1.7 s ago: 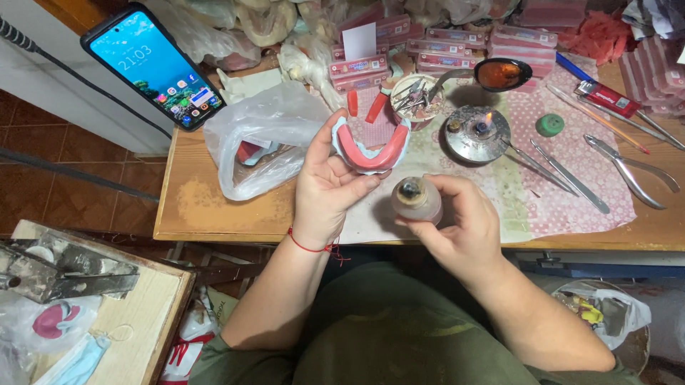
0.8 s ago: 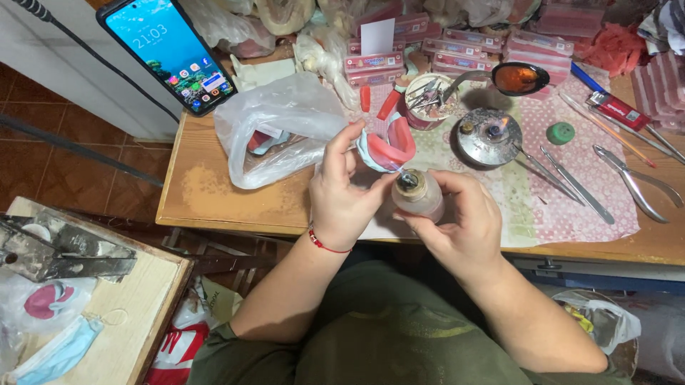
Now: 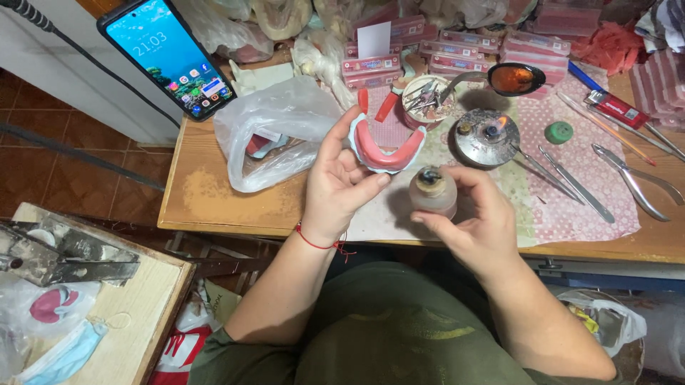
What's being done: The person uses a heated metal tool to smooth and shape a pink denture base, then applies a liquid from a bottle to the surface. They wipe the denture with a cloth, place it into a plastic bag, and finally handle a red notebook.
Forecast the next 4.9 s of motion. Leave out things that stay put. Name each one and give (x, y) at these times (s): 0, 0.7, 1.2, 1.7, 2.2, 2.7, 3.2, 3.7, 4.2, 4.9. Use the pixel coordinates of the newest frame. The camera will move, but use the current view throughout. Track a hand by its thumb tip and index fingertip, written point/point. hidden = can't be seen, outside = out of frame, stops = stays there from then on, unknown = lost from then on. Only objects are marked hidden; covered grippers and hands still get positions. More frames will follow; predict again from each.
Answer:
pink wax denture base on blue cast: (385, 153) (376, 172) (377, 192) (373, 192) (375, 191) (379, 168) (391, 162) (410, 162) (436, 155) (433, 160)
translucent plastic torch bottle: (432, 192) (447, 181) (425, 194) (440, 197) (437, 218) (620, 196) outside outside stops
thin metal wax tool: (546, 173) (546, 173) (546, 173) (546, 173) (546, 173) (546, 173) (546, 173) (540, 169) (594, 158) (567, 140)
left hand: (391, 175)/(354, 107) (371, 197)/(370, 120) (360, 216)/(392, 147) (356, 221)/(390, 148) (361, 218)/(384, 140) (383, 199)/(360, 132) (394, 191)/(367, 124) (415, 200)/(401, 124) (423, 188)/(448, 117) (422, 188)/(447, 132)
right hand: (409, 214)/(442, 172) (434, 210)/(459, 158) (414, 218)/(431, 171) (427, 221)/(452, 172) (435, 252)/(440, 200) (590, 211)/(648, 191) outside (549, 185)/(549, 189) (557, 150)/(553, 134) (562, 147)/(540, 141)

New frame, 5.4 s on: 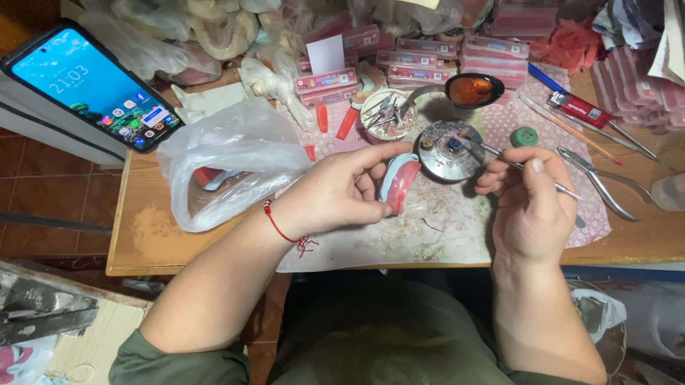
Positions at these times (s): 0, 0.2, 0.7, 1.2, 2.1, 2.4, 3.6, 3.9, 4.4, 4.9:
pink wax denture base on blue cast: (399, 183) (400, 181) (404, 182) (401, 182) (399, 175) (390, 162) (3, 352) outside (116, 270) (191, 234)
thin metal wax tool: (521, 167) (521, 166) (514, 186) (468, 207) (561, 137) (569, 149) hidden hidden hidden hidden
clear plastic bag with dental cast and paper slip: (229, 164) (229, 164) (229, 164) (229, 164) (229, 164) (229, 164) (208, 152) (206, 165) (200, 160) (197, 161)
left hand: (390, 213)/(411, 150) (393, 213)/(412, 150) (392, 214)/(414, 151) (395, 210)/(416, 150) (393, 211)/(407, 138) (388, 200)/(392, 116) (21, 376)/outside outside (126, 292)/(111, 240) (185, 257)/(195, 220)
right hand: (533, 160)/(512, 157) (532, 161)/(512, 157) (517, 188)/(499, 174) (481, 215)/(459, 201) (539, 138)/(534, 126) (548, 148)/(541, 137) (198, 239)/(182, 204) (137, 324)/(112, 243) (201, 218)/(173, 201) (214, 218)/(181, 202)

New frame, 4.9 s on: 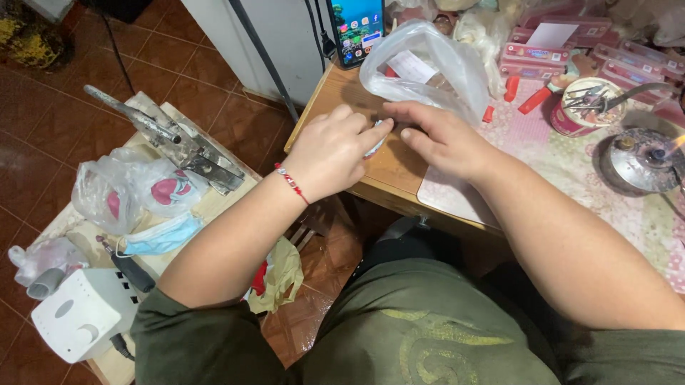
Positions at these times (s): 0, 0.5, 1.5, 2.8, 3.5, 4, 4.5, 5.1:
pink wax denture base on blue cast: (376, 139) (363, 142) (365, 141) (387, 151) (388, 156) (385, 162) (363, 126) (360, 142)
left hand: (360, 157)/(387, 128) (332, 153)/(357, 150) (332, 151)/(354, 151) (371, 154)/(376, 126) (371, 159)/(374, 128) (363, 166)/(366, 133) (357, 146)/(360, 115) (346, 146)/(354, 124)
right hand: (405, 131)/(383, 109) (410, 145)/(381, 141) (410, 144)/(388, 143) (397, 178)/(399, 150) (402, 185)/(399, 163) (413, 182)/(407, 163) (411, 135)/(402, 113) (399, 155)/(378, 130)

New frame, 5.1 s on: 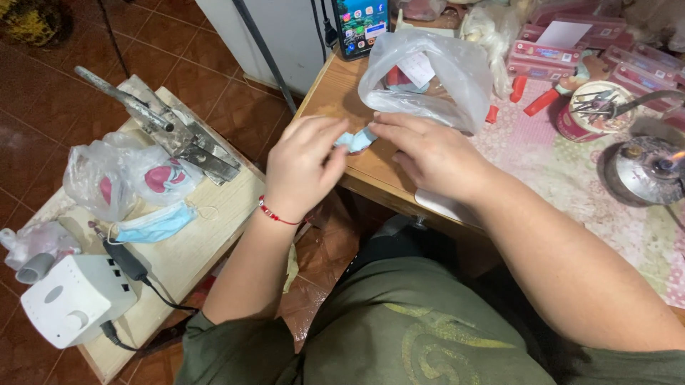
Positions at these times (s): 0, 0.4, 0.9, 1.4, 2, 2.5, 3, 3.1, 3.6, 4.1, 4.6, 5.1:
pink wax denture base on blue cast: (356, 140) (353, 137) (354, 138) (369, 136) (381, 149) (386, 151) (374, 152) (372, 158) (420, 75) (440, 57) (432, 81) (440, 93)
clear plastic bag with dental cast and paper slip: (426, 80) (426, 80) (426, 80) (426, 80) (426, 80) (426, 80) (426, 80) (426, 80) (436, 46) (465, 31) (449, 55) (440, 75)
left hand: (342, 144)/(351, 122) (321, 149)/(343, 145) (324, 145)/(344, 146) (367, 157)/(368, 125) (364, 147)/(375, 124) (365, 150)/(377, 125) (360, 157)/(362, 133) (368, 165)/(363, 139) (388, 100)/(389, 90) (410, 97)/(430, 41) (401, 121)/(431, 51) (395, 93)/(420, 68)
right hand: (397, 156)/(375, 129) (397, 153)/(376, 138) (397, 153)/(380, 143) (415, 140)/(383, 125) (388, 178)/(389, 148) (394, 179)/(396, 162) (368, 188)/(380, 120) (372, 185)/(372, 127) (423, 107)/(426, 42) (461, 73)/(435, 37) (444, 75)/(450, 64) (442, 101)/(458, 73)

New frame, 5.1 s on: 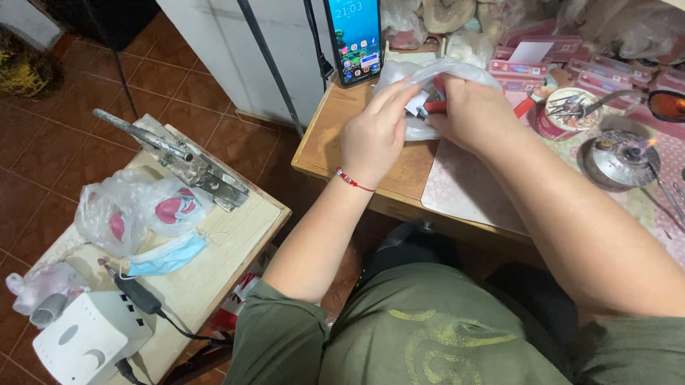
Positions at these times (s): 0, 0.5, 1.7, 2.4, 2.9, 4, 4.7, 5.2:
pink wax denture base on blue cast: (432, 108) hidden (444, 104) (432, 133) (422, 140) (413, 162) (406, 166) (401, 168)
clear plastic bag with dental cast and paper slip: (433, 92) (447, 90) (438, 108) (408, 134) (404, 138) (402, 152) (405, 149) (394, 157)
left hand: (395, 111)/(416, 87) (372, 122)/(401, 78) (408, 167)/(409, 134) (339, 168)/(360, 156) (342, 172)/(363, 160) (342, 151)/(355, 137) (374, 108)/(358, 114) (371, 139)/(362, 123)
right hand: (435, 115)/(445, 91) (410, 90)/(413, 82) (513, 105)/(503, 115) (475, 140)/(460, 125) (455, 139)/(448, 136) (386, 228)/(392, 231) (364, 125)/(367, 122) (373, 114)/(371, 109)

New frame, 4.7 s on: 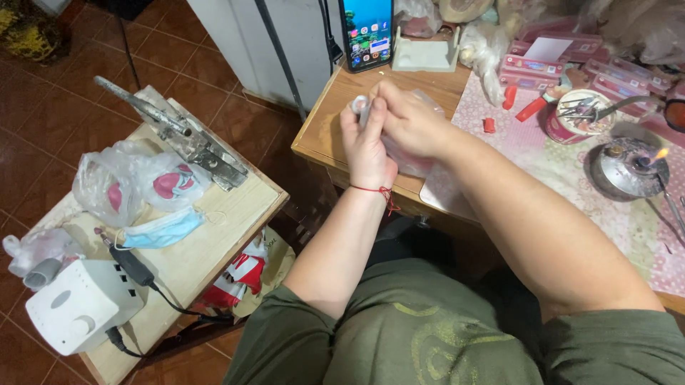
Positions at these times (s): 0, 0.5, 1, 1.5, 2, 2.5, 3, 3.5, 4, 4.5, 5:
clear plastic bag with dental cast and paper slip: (412, 139) (400, 147) (407, 157) (401, 157) (406, 150) (407, 160) (402, 156) (373, 184) (302, 280) (40, 242) (92, 206)
left hand: (383, 94)/(366, 98) (378, 127)/(370, 109) (378, 129)/(381, 130) (384, 131)/(372, 126) (362, 109)/(364, 115) (371, 154)/(367, 154) (386, 186)/(383, 184) (351, 186)/(380, 195) (331, 291)/(326, 253) (47, 247)/(46, 234) (57, 201)/(62, 200)
right hand: (372, 110)/(376, 108) (382, 100)/(380, 95) (386, 124)/(379, 124) (389, 140)/(367, 101) (379, 134)/(380, 117) (370, 128)/(376, 130) (378, 111)/(380, 107) (379, 216)/(342, 158) (326, 313)/(268, 269) (321, 214)/(310, 145) (354, 182)/(353, 149)

